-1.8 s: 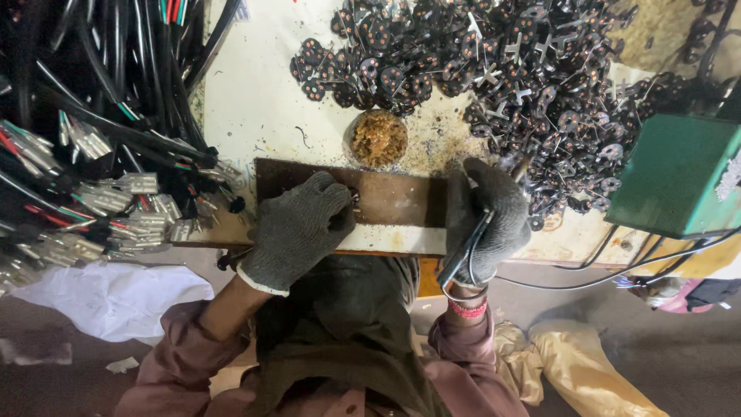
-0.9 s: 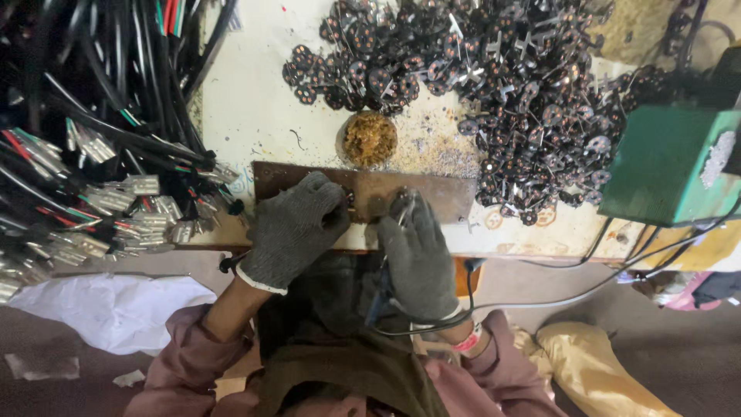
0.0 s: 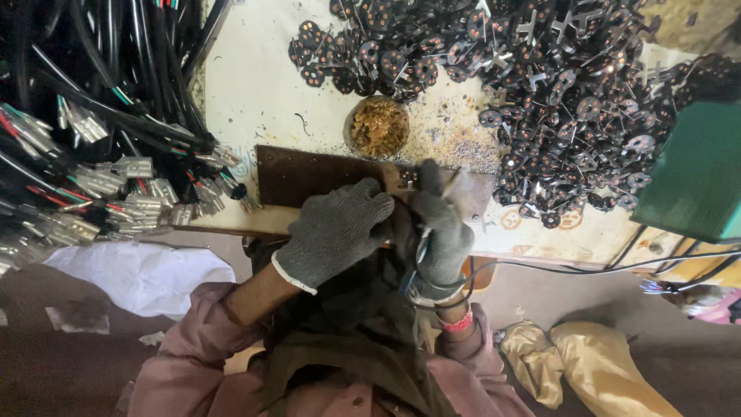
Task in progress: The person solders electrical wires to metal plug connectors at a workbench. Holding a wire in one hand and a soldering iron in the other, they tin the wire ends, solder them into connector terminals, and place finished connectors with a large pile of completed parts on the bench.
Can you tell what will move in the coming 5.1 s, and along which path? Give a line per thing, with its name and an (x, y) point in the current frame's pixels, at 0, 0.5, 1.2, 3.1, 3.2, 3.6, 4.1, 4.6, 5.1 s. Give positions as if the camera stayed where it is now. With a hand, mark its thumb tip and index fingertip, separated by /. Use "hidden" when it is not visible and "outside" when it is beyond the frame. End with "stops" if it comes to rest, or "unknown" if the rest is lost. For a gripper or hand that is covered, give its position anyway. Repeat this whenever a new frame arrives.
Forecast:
soldering iron with blue handle: (426, 237) (472, 228) (466, 225) (461, 223) (463, 229) (412, 270) (413, 266) (405, 265) (513, 268)
black cable with red and green wires: (347, 226) (380, 191) hidden hidden hidden hidden hidden hidden hidden
black cable with red and green wires: hidden hidden hidden hidden outside (223, 85) (286, 159) (330, 179) (361, 266)
left hand: (387, 233)/(384, 212) (364, 190)/(370, 169) (139, 83)/(70, 44) unknown
right hand: (416, 209)/(422, 207) (446, 204)/(476, 197) (441, 197)/(461, 187) (438, 199)/(458, 182) (443, 203)/(460, 194) (374, 250)/(392, 230) (395, 242)/(394, 237) (387, 248)/(405, 218) (488, 231)/(462, 211)

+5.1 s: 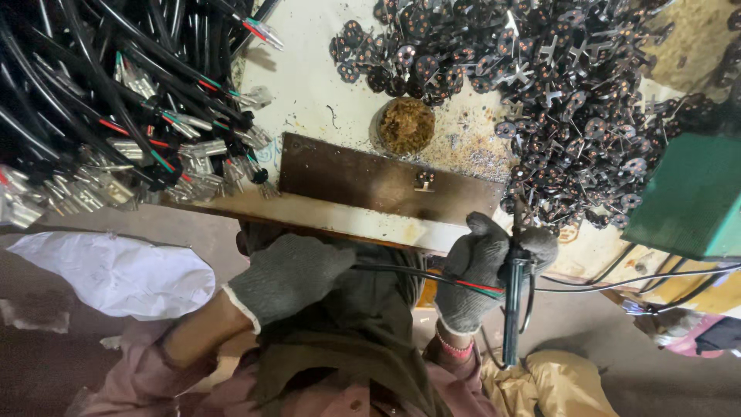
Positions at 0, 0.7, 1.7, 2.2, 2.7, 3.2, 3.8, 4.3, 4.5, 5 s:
soldering iron with blue handle: (514, 276) (445, 262) (436, 259) (452, 252) (442, 237) (421, 236) (423, 269) stops
black cable with red and green wires: (365, 266) (325, 248) (319, 245) (326, 245) (321, 177) (304, 213) stops
round black connector with metal tab: (425, 181) (425, 181) (425, 181) (425, 181) (418, 185) (388, 184) stops
left hand: (342, 272)/(336, 269) (383, 246)/(379, 235) (368, 239)/(371, 232) (387, 243)/(387, 240) (379, 152)/(369, 143) (375, 197)/(368, 193) (377, 205)/(367, 201) (385, 204)/(379, 196) (380, 215)/(381, 198) (380, 214)/(376, 202)
right hand: (493, 238)/(467, 219) (404, 220)/(408, 225) (443, 229)/(429, 220) (404, 235)/(433, 221) (406, 209)/(437, 205) (383, 211)/(411, 208) (412, 265)/(419, 250) (400, 251)/(408, 238) (398, 258)/(409, 242) (414, 262)/(423, 242)

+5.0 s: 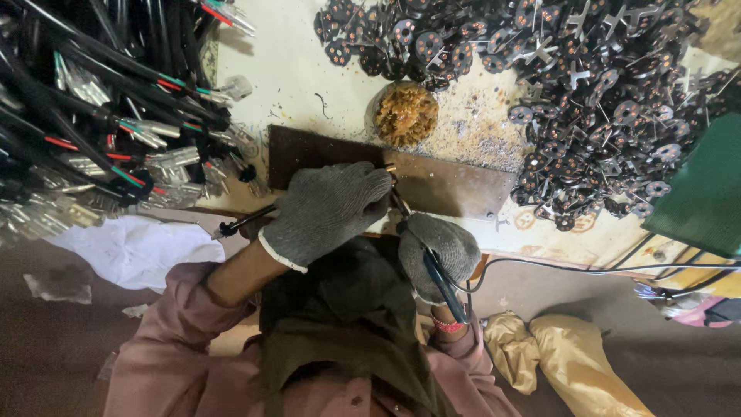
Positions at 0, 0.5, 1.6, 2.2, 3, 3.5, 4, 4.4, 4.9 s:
soldering iron with blue handle: (426, 253) (423, 252) (422, 256) (482, 242) (476, 270) (425, 227) (429, 240) (433, 244) (441, 241)
black cable with red and green wires: (295, 203) (295, 203) (294, 205) (295, 198) (295, 200) (298, 204) (313, 213) (319, 221) (321, 227)
left hand: (381, 202)/(377, 191) (385, 199)/(383, 187) (383, 206)/(380, 189) (380, 193)/(380, 181) (382, 202)/(377, 194) (389, 209)/(377, 188) (365, 193)/(365, 187) (378, 211)/(379, 189) (376, 212)/(375, 207)
right hand: (419, 244)/(429, 223) (406, 242)/(416, 226) (403, 236)/(416, 229) (469, 245)/(464, 230) (454, 235)/(448, 235) (406, 191)/(419, 192) (399, 222)/(419, 208) (400, 233)/(420, 211) (399, 216)/(439, 205)

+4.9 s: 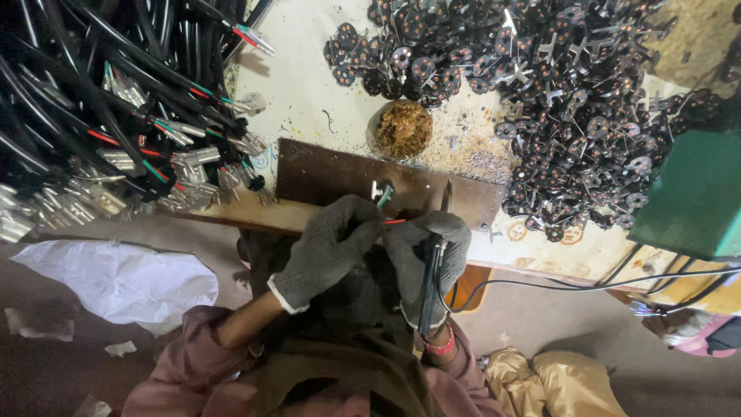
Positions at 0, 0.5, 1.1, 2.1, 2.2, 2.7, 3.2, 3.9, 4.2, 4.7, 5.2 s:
soldering iron with blue handle: (438, 255) (442, 245) (469, 253) (428, 246) (426, 248) (421, 249) (418, 249) (420, 248) (421, 246) (424, 273) (414, 276)
black cable with red and green wires: (322, 241) (321, 230) (292, 188) (313, 229) (318, 227) (322, 232) (319, 229) (309, 228) stops
round black connector with metal tab: (383, 190) (381, 183) (328, 119) (389, 202) (389, 203) (388, 206) (387, 200) (390, 205) stops
left hand: (375, 226)/(374, 222) (376, 219)/(373, 209) (352, 175)/(343, 164) (378, 214)/(377, 203) (378, 215)/(377, 205) (377, 221)/(377, 209) (377, 216)/(377, 203) (380, 215)/(375, 208) (379, 218)/(374, 201) (380, 215)/(373, 201) (385, 233)/(374, 217)
right hand: (397, 231)/(435, 219) (401, 227)/(433, 208) (428, 228)/(465, 223) (398, 216)/(418, 205) (397, 221)/(412, 204) (385, 223)/(410, 210) (390, 223)/(405, 201) (386, 223)/(404, 202) (393, 219)/(408, 201) (409, 261)/(417, 240) (394, 258)/(402, 249)

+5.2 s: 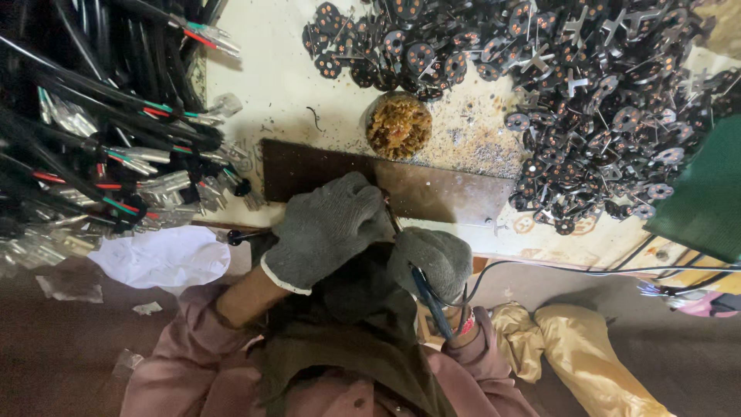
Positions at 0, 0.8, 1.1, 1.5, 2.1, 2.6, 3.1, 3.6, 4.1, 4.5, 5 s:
soldering iron with blue handle: (415, 269) (422, 259) (421, 262) (416, 261) (420, 261) (425, 257) (507, 242) (456, 251) (470, 243) (473, 232) (423, 252)
black cable with red and green wires: (301, 226) (298, 222) (297, 222) (299, 225) (301, 223) (301, 223) (274, 216) stops
round black connector with metal tab: (384, 197) (386, 194) (386, 194) (386, 195) (387, 196) (388, 196) (355, 181) stops
round black connector with metal tab: hidden hidden hidden hidden hidden hidden hidden (443, 187) (449, 201) (447, 190) (435, 187)
left hand: (384, 225)/(372, 209) (381, 213)/(376, 196) (381, 208)/(373, 200) (383, 211)/(371, 206) (381, 217)/(370, 214) (384, 213)/(374, 204) (345, 193)/(339, 192) (351, 195)/(341, 195) (348, 186)/(338, 185) (347, 191)/(339, 187) (350, 193)/(339, 190)
right hand: (394, 248)/(402, 242) (400, 248)/(411, 237) (399, 250)/(410, 237) (393, 250)/(407, 238) (398, 250)/(411, 238) (408, 238)/(416, 230) (503, 187)/(500, 198) (442, 201)/(454, 210) (443, 205)/(466, 189) (445, 202)/(465, 189) (414, 220)/(418, 206)

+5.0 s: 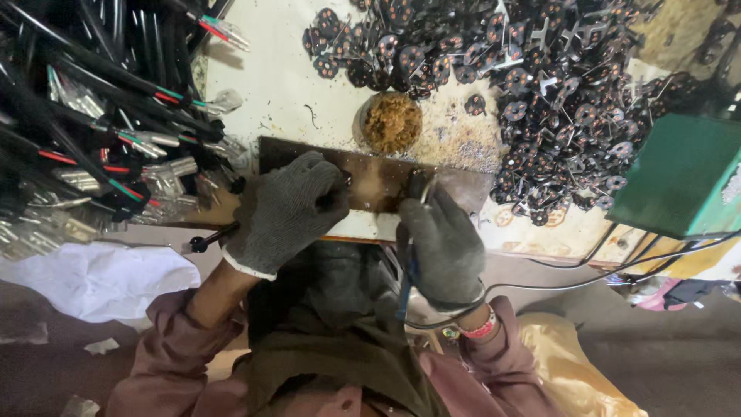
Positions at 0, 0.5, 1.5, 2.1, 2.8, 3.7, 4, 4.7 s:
soldering iron with blue handle: (413, 249) (468, 260) hidden (453, 233) (451, 256) (439, 251) (437, 243) (439, 260)
black cable with red and green wires: (264, 215) (301, 224) outside hidden hidden hidden hidden hidden
black cable with red and green wires: hidden hidden hidden outside (300, 248) stops
round black connector with metal tab: (346, 180) (385, 201) (387, 21) hidden hidden hidden hidden hidden
left hand: (341, 194)/(330, 191) (374, 219)/(368, 207) (582, 202)/(654, 143) (59, 156)/(29, 130) (360, 242)/(362, 228) (359, 232)/(360, 217) (352, 223)/(358, 217) (362, 235)/(360, 215)
right hand: (402, 219)/(406, 205) (454, 250)/(439, 233) (440, 199)/(459, 192) (437, 207)/(447, 198) (415, 224)/(405, 231) (390, 229)/(395, 224) (398, 221)/(383, 218) (396, 236)/(412, 214)

